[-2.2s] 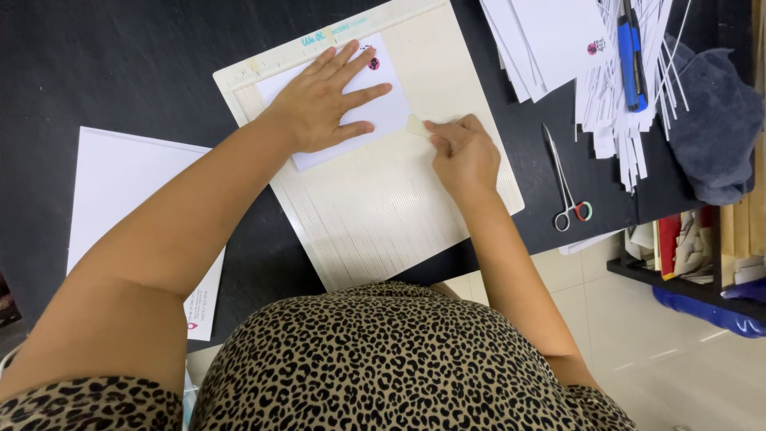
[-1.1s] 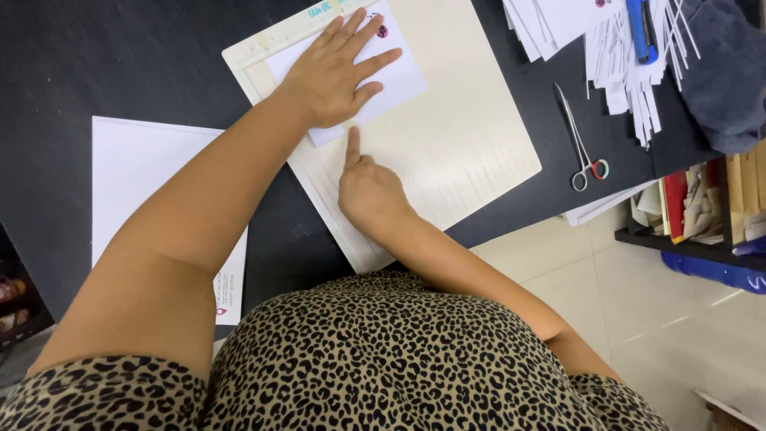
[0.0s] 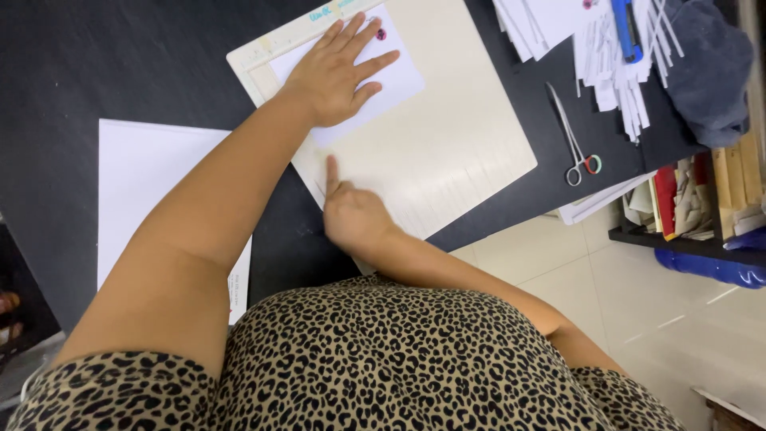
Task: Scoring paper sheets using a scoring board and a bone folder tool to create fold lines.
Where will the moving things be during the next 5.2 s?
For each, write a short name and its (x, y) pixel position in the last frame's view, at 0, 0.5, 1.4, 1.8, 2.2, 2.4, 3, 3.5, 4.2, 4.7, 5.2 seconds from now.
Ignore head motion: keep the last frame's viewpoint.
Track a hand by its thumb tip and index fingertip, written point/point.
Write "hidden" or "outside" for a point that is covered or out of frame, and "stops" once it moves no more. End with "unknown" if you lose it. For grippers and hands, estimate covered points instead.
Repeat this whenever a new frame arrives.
cream bone folder: (330, 175) (345, 151) (470, 93) (538, 113) (545, 116) stops
white paper sheet with logo: (347, 75) (347, 75) (347, 75) (339, 73) (362, 98) outside outside stops
white paper sheet with logo: (163, 204) (163, 204) (163, 204) (163, 204) (163, 204) (163, 204) (164, 227) (228, 95) (375, 129) (368, 98) (361, 74)
left hand: (380, 86)/(397, 56) (347, 71)/(382, 62) (382, 121)/(388, 60) (346, 133)/(360, 82) (365, 159)/(365, 142) (227, 191)/(135, 184) (181, 232)/(75, 243) (121, 153)/(126, 154) (330, 184)/(344, 147) (361, 175)/(350, 137) (341, 99)/(319, 117)
right hand: (342, 210)/(333, 164) (351, 151)/(337, 137) (476, 94)/(468, 85) (519, 99)/(521, 82) (419, 81)/(425, 46) (522, 31)/outside (513, 78)/(533, 52) (400, 163)/(404, 85) (411, 128)/(407, 103) (408, 106)/(399, 81) (417, 111)/(435, 75)

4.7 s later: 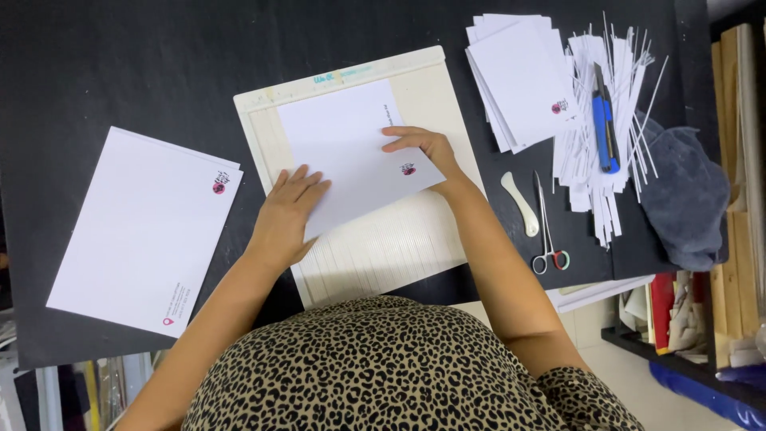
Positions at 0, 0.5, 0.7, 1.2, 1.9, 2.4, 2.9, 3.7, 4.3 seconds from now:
white paper sheet with logo: (357, 156) (345, 136) (346, 127) stops
left hand: (331, 222)/(330, 186) (321, 154)/(303, 163) (317, 132)/(259, 98) (357, 174)/(347, 131) (356, 173)/(339, 125) stops
right hand: (390, 169)/(386, 147) (386, 178)/(403, 152) (359, 181)/(349, 146) (362, 171)/(352, 134) stops

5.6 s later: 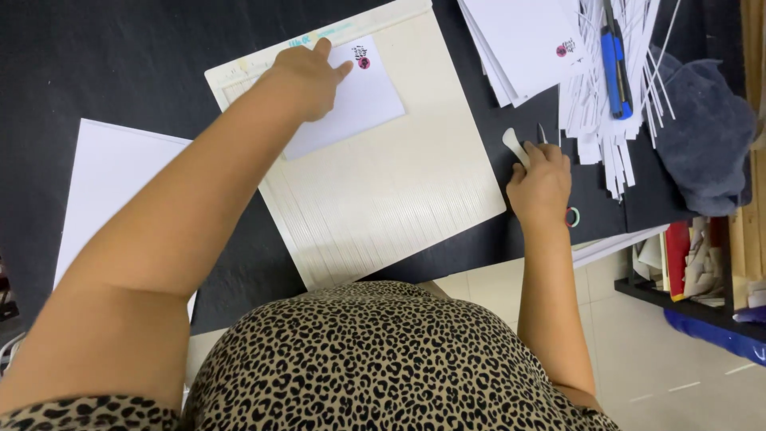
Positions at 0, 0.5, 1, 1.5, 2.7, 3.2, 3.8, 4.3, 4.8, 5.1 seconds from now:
cream bone folder: (522, 156) (391, 108) (370, 118) (374, 103) (436, 113) (360, 154) (309, 171) (279, 197) (373, 142) (343, 152)
left hand: (306, 91)/(351, 65) (312, 96)/(351, 64) (332, 146)/(347, 61) (338, 131)/(347, 62) (335, 143)/(349, 62) (317, 128)/(350, 64) (304, 144)/(349, 63) (303, 145)/(349, 65) (291, 159)/(330, 79) (290, 162)/(330, 80)
right hand: (522, 164)/(524, 140) (407, 112)/(388, 94) (380, 124)/(363, 107) (374, 106)/(358, 102) (433, 115)/(422, 106) (363, 185)/(369, 140) (320, 204)/(324, 156) (299, 217)/(292, 174) (383, 130)/(382, 130) (355, 142)/(353, 141)

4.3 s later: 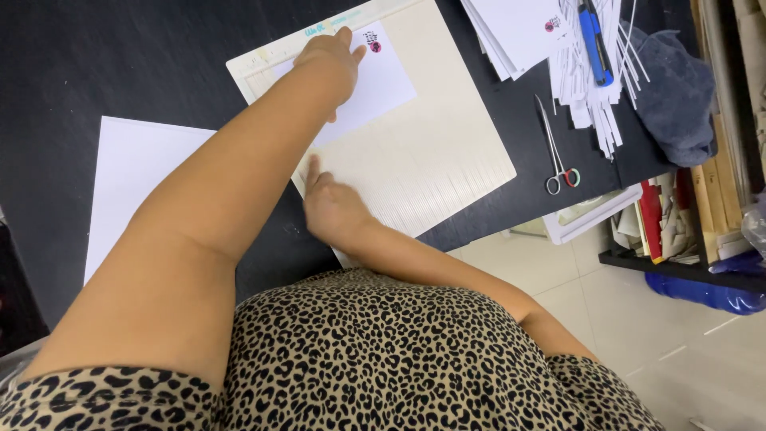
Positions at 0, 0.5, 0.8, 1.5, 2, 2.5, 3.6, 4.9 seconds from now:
cream bone folder: (315, 174) (407, 108) (383, 118) (404, 112) (481, 90) (537, 135) stops
white paper sheet with logo: (345, 84) (345, 84) (345, 84) (345, 84) (345, 84) (359, 76) (541, 4) (541, 4)
white paper sheet with logo: (156, 206) (156, 206) (156, 206) (156, 206) (156, 206) (156, 206) (160, 210) (368, 117)
left hand: (324, 128)/(361, 49) (317, 140)/(348, 62) (316, 143)/(348, 63) (326, 154)/(348, 62) (330, 148)/(348, 63) (339, 135)/(355, 102) (127, 207)/(78, 207) (357, 178)/(332, 156)
right hand: (323, 201)/(314, 159) (401, 107)/(399, 107) (377, 120)/(374, 119) (390, 109)/(397, 109) (466, 88)/(470, 92) (452, 85)/(446, 81) (495, 65)/(518, 38) (410, 124)/(408, 107)

